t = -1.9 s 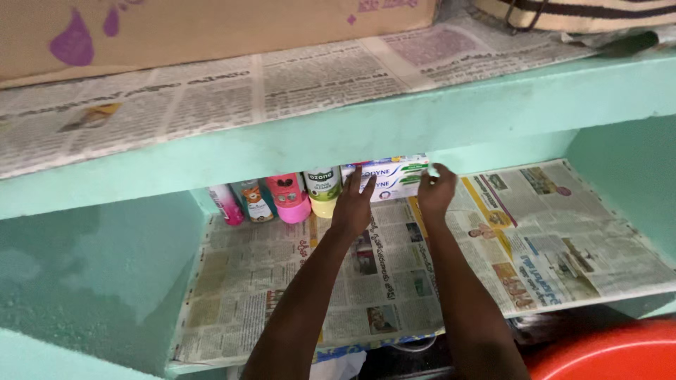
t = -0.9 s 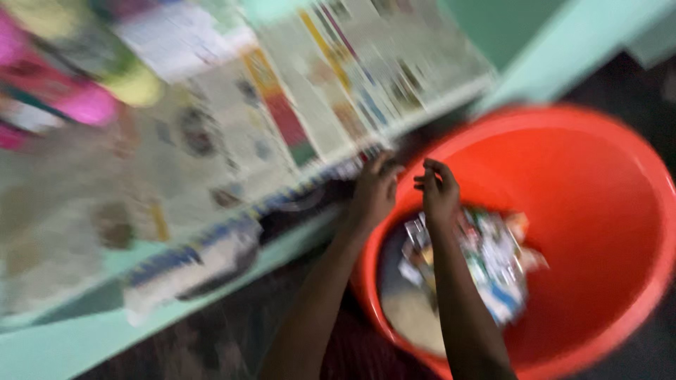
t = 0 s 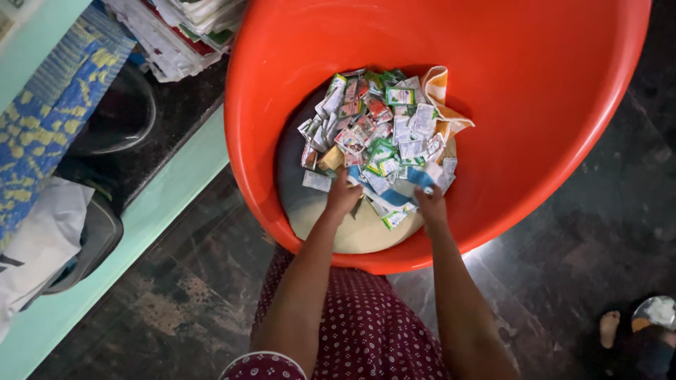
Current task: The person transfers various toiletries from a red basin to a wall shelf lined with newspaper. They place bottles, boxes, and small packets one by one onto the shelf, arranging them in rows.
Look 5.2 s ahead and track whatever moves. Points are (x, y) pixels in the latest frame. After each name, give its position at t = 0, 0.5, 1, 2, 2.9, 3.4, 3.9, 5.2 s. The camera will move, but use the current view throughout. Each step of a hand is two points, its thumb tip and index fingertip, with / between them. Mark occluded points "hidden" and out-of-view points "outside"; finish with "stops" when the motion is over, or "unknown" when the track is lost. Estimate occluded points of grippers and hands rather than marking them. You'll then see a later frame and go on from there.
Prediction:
blue and white striped towel: (391, 190) (415, 166) (414, 176) stops
yellow soap box with red stripe: (350, 184) (350, 184) (362, 177) outside outside outside stops
yellow soap box with red stripe: (331, 159) (331, 159) (331, 159) (331, 159) (331, 159) (331, 159) (341, 169) (202, 118)
left hand: (361, 188)/(350, 171) (393, 143)/(397, 140) (357, 191)/(347, 177) outside outside (34, 36)/(12, 3) (327, 175)/(326, 167) (158, 148)/(149, 126)
right hand: (417, 188)/(422, 184) (434, 136)/(439, 126) (362, 193)/(379, 171) (29, 53)/outside outside (164, 55)/(153, 37) (353, 165)/(349, 162) (240, 131)/(237, 87)

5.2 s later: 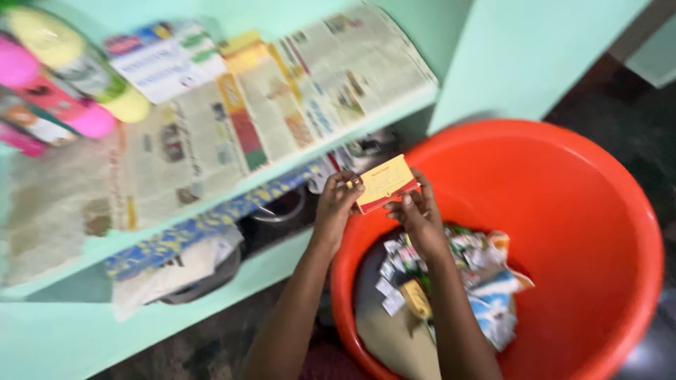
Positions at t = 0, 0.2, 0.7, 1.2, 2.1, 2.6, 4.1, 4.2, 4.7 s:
yellow soap box with red stripe: (384, 183) (343, 152) (257, 31) (246, 26) hidden hidden (208, 33) stops
yellow soap box with red stripe: (416, 299) hidden hidden hidden (405, 283) (404, 279) (210, 9) (209, 8) hidden
left hand: (359, 188)/(353, 177) (321, 160)/(310, 149) (258, 82)/(249, 54) (253, 83)/(249, 55) (395, 274)/(396, 262) (399, 278)/(394, 269) (231, 77)/(229, 48) (231, 75)/(229, 48) (327, 153)/(331, 137)
right hand: (407, 195)/(409, 174) (357, 163)/(370, 141) (273, 34)/(292, 34) (276, 54)/(274, 22) (414, 294)/(415, 291) (400, 291)/(417, 276) (256, 38)/(258, 12) (256, 50)/(255, 20) (369, 145)/(363, 139)

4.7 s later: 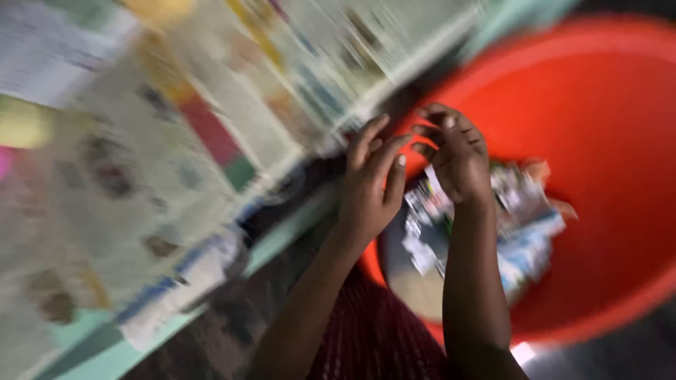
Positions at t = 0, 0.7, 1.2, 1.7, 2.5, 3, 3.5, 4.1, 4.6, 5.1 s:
green Rexona soap bar: (500, 235) (500, 235) (484, 242) (458, 269) outside outside outside stops
green Rexona soap bar: hidden hidden hidden hidden hidden hidden hidden hidden (485, 221) (466, 236)
bunch of small sachet strips: (496, 201) (496, 201) (496, 201) (496, 201) (496, 201) (496, 201) (496, 201) (496, 201) (477, 203) (470, 214)
left hand: (395, 160)/(399, 137) (445, 254)/(443, 243) (456, 246)/(446, 239) (429, 239)/(414, 229) (277, 64)/(266, 25) (256, 41)/(245, 4) (311, 45)/(315, 12) (446, 239)/(449, 232) (442, 230)/(447, 224) (445, 235)/(437, 231)
right hand: (442, 127)/(428, 116) (463, 266)/(460, 258) (470, 256)/(471, 253) (456, 238)/(449, 223) outside outside (314, 36)/(307, 13) (455, 261)/(452, 255) (473, 231)/(480, 218) (456, 247)/(466, 240)

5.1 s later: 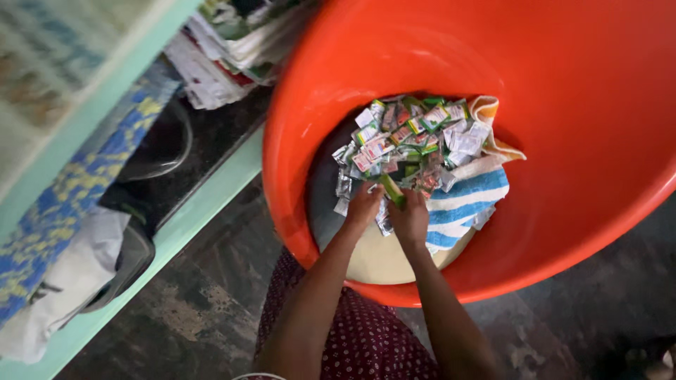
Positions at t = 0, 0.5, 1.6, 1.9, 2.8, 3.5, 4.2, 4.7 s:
green Rexona soap bar: (392, 190) (285, 189) outside outside stops
bunch of small sachet strips: (401, 142) (401, 142) (401, 142) (401, 142) (386, 143) (386, 148) (384, 143) (388, 141)
left hand: (381, 186)/(374, 181) (282, 182)/(292, 149) outside outside (387, 176)/(384, 162) (378, 189)/(371, 179) (361, 188)/(361, 176) (358, 190)/(356, 170)
right hand: (390, 200)/(400, 191) (332, 171)/(332, 132) outside outside (396, 173)/(417, 158) (377, 203)/(381, 190) (372, 184)/(380, 175) (371, 183)/(391, 171)

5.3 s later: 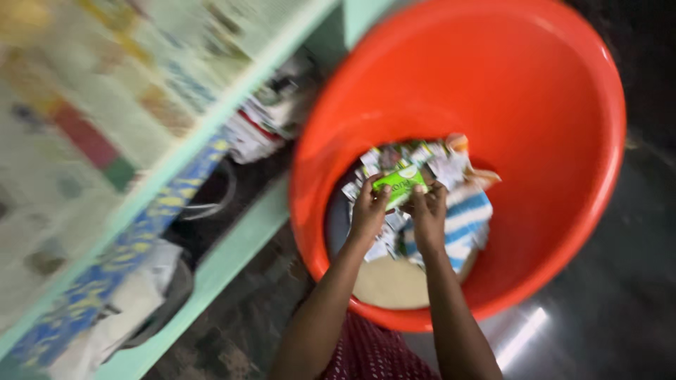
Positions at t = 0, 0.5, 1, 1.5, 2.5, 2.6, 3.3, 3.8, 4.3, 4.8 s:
blue and white striped towel: (463, 224) (463, 224) (463, 224) (463, 224) (463, 224) (463, 224) (463, 224) (441, 232) (408, 229) (481, 236)
green Rexona soap bar: (399, 186) hidden outside outside stops
bunch of small sachet strips: (399, 169) (399, 169) (399, 169) (399, 169) (390, 185) (390, 183) (390, 186) (396, 178) (396, 178) (405, 184)
left hand: (387, 189)/(385, 178) (143, 66)/(100, 31) (61, 22)/outside (75, 29)/outside (387, 224)/(392, 218) (392, 217)/(397, 210) (389, 238)/(389, 229) (413, 227)/(410, 218) (384, 230)/(384, 210) (392, 200)/(385, 171)
right hand: (418, 189)/(424, 183) (187, 42)/(212, 18) outside outside (393, 226)/(397, 219) (401, 220)/(411, 207) (388, 241)/(397, 224) (440, 232)/(443, 229) (405, 243)/(409, 226) (499, 232)/(498, 213)

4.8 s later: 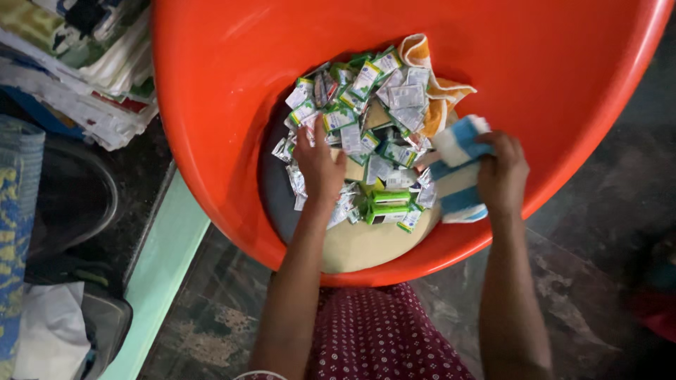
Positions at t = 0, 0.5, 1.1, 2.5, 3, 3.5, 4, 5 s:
green Rexona soap bar: (390, 196) (390, 202) (319, 179) outside stops
green Rexona soap bar: (388, 213) (388, 213) (388, 213) hidden hidden (372, 210) (367, 228) outside
bunch of small sachet strips: (354, 125) (336, 143) stops
left hand: (342, 154)/(320, 120) (376, 220)/(379, 187) (306, 196)/(306, 185) outside (229, 214)/(229, 195) (356, 220)/(353, 209) (345, 206)/(342, 212) outside
right hand: (483, 160)/(479, 136) (388, 213)/(400, 185) (355, 166)/(356, 147) outside (275, 160)/(273, 150) (389, 205)/(398, 200) (402, 185)/(397, 184) outside

